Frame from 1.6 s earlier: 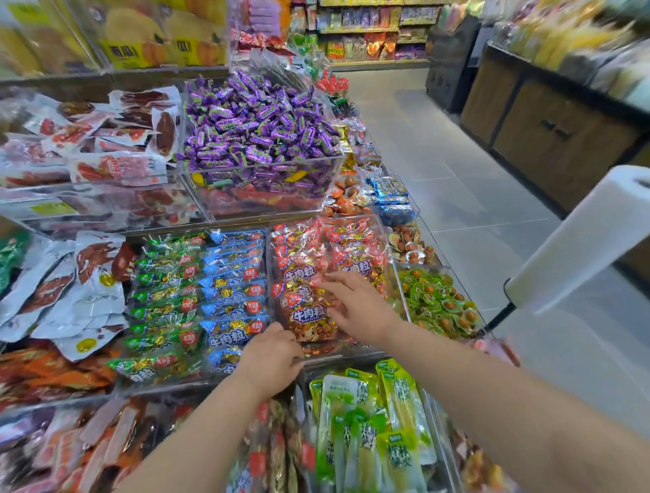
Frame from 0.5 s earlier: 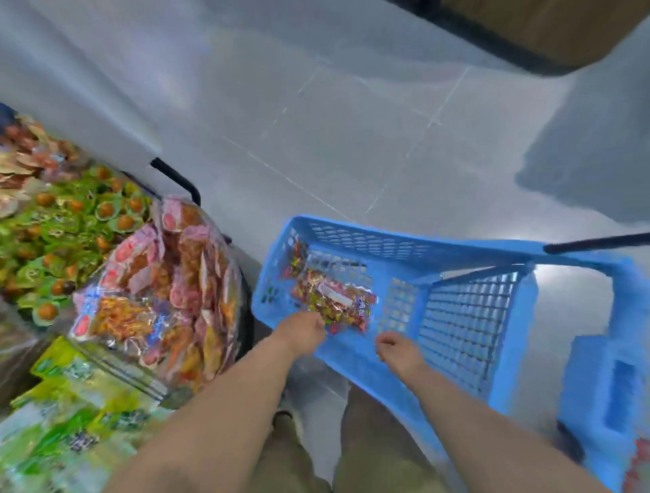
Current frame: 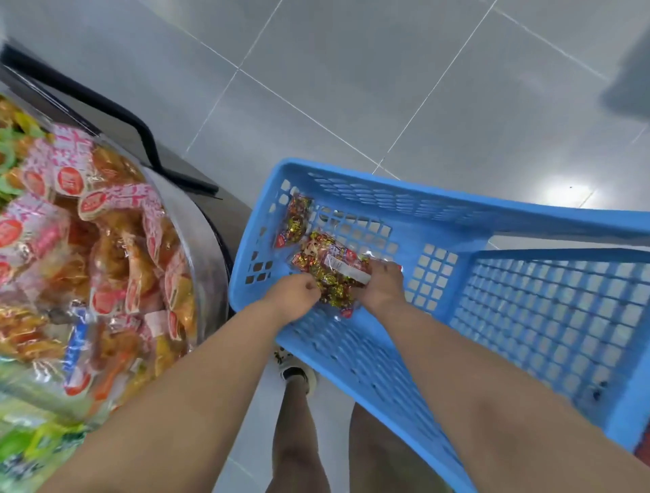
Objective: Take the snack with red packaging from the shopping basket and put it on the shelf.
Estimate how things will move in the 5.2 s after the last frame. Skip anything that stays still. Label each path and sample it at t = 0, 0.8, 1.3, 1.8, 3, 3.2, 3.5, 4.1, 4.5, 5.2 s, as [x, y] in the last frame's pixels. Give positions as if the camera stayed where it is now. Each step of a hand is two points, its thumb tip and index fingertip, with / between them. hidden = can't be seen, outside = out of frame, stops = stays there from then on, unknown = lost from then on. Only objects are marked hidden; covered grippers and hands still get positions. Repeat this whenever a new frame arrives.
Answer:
red beef snack packet with barcode label: [340, 278] [307, 278] [303, 264] [315, 245] [311, 266] [301, 268] [163, 285] outside outside outside
red beef snack packet: [317, 252] [329, 249] [352, 244] [329, 249] hidden hidden hidden hidden hidden hidden
red beef snack packet: [378, 266] [378, 266] [378, 266] [378, 266] [378, 290] [372, 280] [280, 246] hidden outside outside
left hand: [317, 287]/[314, 299] [316, 274]/[310, 262] [309, 261]/[304, 249] [288, 221]/[331, 240] [315, 268]/[303, 253] [304, 271]/[290, 256] [159, 302]/[118, 263] unknown
right hand: [349, 291]/[369, 265] [351, 249]/[356, 242] [369, 248]/[375, 253] [332, 276]/[331, 275] [369, 287]/[384, 284] [372, 282]/[384, 274] [287, 249]/[295, 234] outside outside outside

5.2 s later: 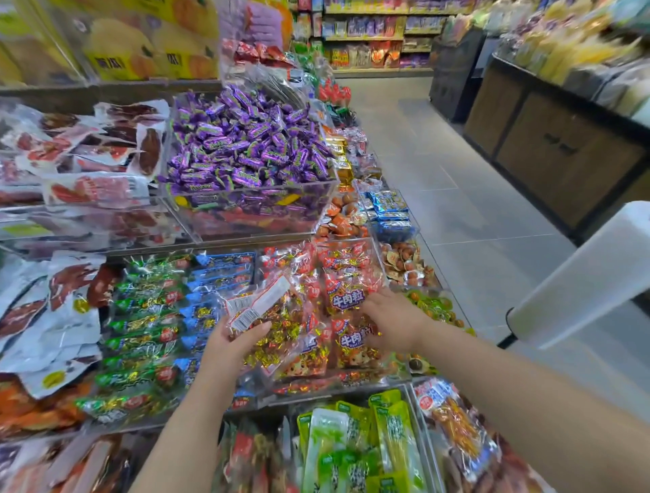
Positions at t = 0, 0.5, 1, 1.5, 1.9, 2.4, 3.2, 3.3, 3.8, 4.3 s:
red beef snack packet with barcode label: [266, 323] [278, 322] [250, 329] [250, 322] [233, 317] [230, 314] [222, 301] [221, 298] [223, 300] [241, 295]
red beef snack packet: hidden [300, 347] [289, 317] [298, 323] [286, 378] [288, 374] [282, 369] [280, 369] [299, 360] [299, 360]
red beef snack packet: [357, 341] [352, 358] stops
left hand: [275, 322]/[251, 297] [284, 324]/[267, 303] [264, 302]/[230, 304] [237, 299]/[214, 299] [217, 304]/[192, 300] [212, 301]/[195, 297] [208, 288]/[193, 283] [206, 286]/[193, 280] [211, 288]/[211, 284] [228, 285]/[230, 285]
right hand: [360, 338]/[359, 312] [306, 320]/[311, 302] [318, 332]/[302, 262] [324, 302]/[320, 293] [305, 343]/[302, 342] [314, 362]/[307, 342] [296, 365]/[293, 332] [290, 367]/[284, 337] [310, 332]/[316, 329] [299, 324]/[300, 303]

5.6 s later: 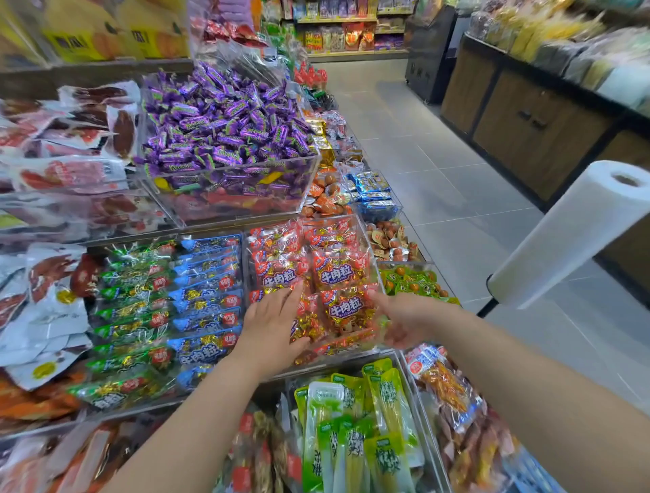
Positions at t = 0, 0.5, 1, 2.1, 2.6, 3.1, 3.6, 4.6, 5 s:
red beef snack packet: hidden hidden hidden hidden hidden [523, 435] [523, 435] [529, 450] [605, 471]
left hand: [310, 334]/[297, 277] [314, 342]/[307, 275] [311, 351]/[303, 286] [315, 335]/[303, 275] [351, 321]/[344, 306] [544, 478]/[544, 485] [541, 425]/[528, 414] [522, 421]/[521, 420] [576, 435]/[554, 421]
right hand: [366, 294]/[377, 317] [365, 311]/[348, 308] [355, 304]/[333, 292] [341, 325]/[335, 279] [389, 287]/[389, 268] outside outside [533, 440]/[526, 439] [604, 473]/[613, 474]

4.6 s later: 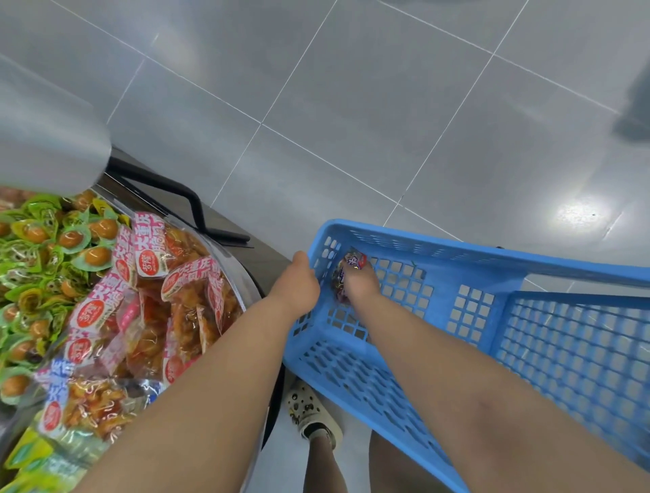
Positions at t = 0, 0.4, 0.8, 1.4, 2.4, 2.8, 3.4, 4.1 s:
red beef snack packet: [348, 274] [380, 292] [97, 454] outside outside outside outside outside
left hand: [309, 269]/[307, 269] [340, 267]/[324, 255] [66, 432]/[52, 416] outside outside outside outside outside
right hand: [347, 260]/[349, 257] [386, 287]/[390, 286] [166, 419]/[158, 381] outside outside outside outside outside

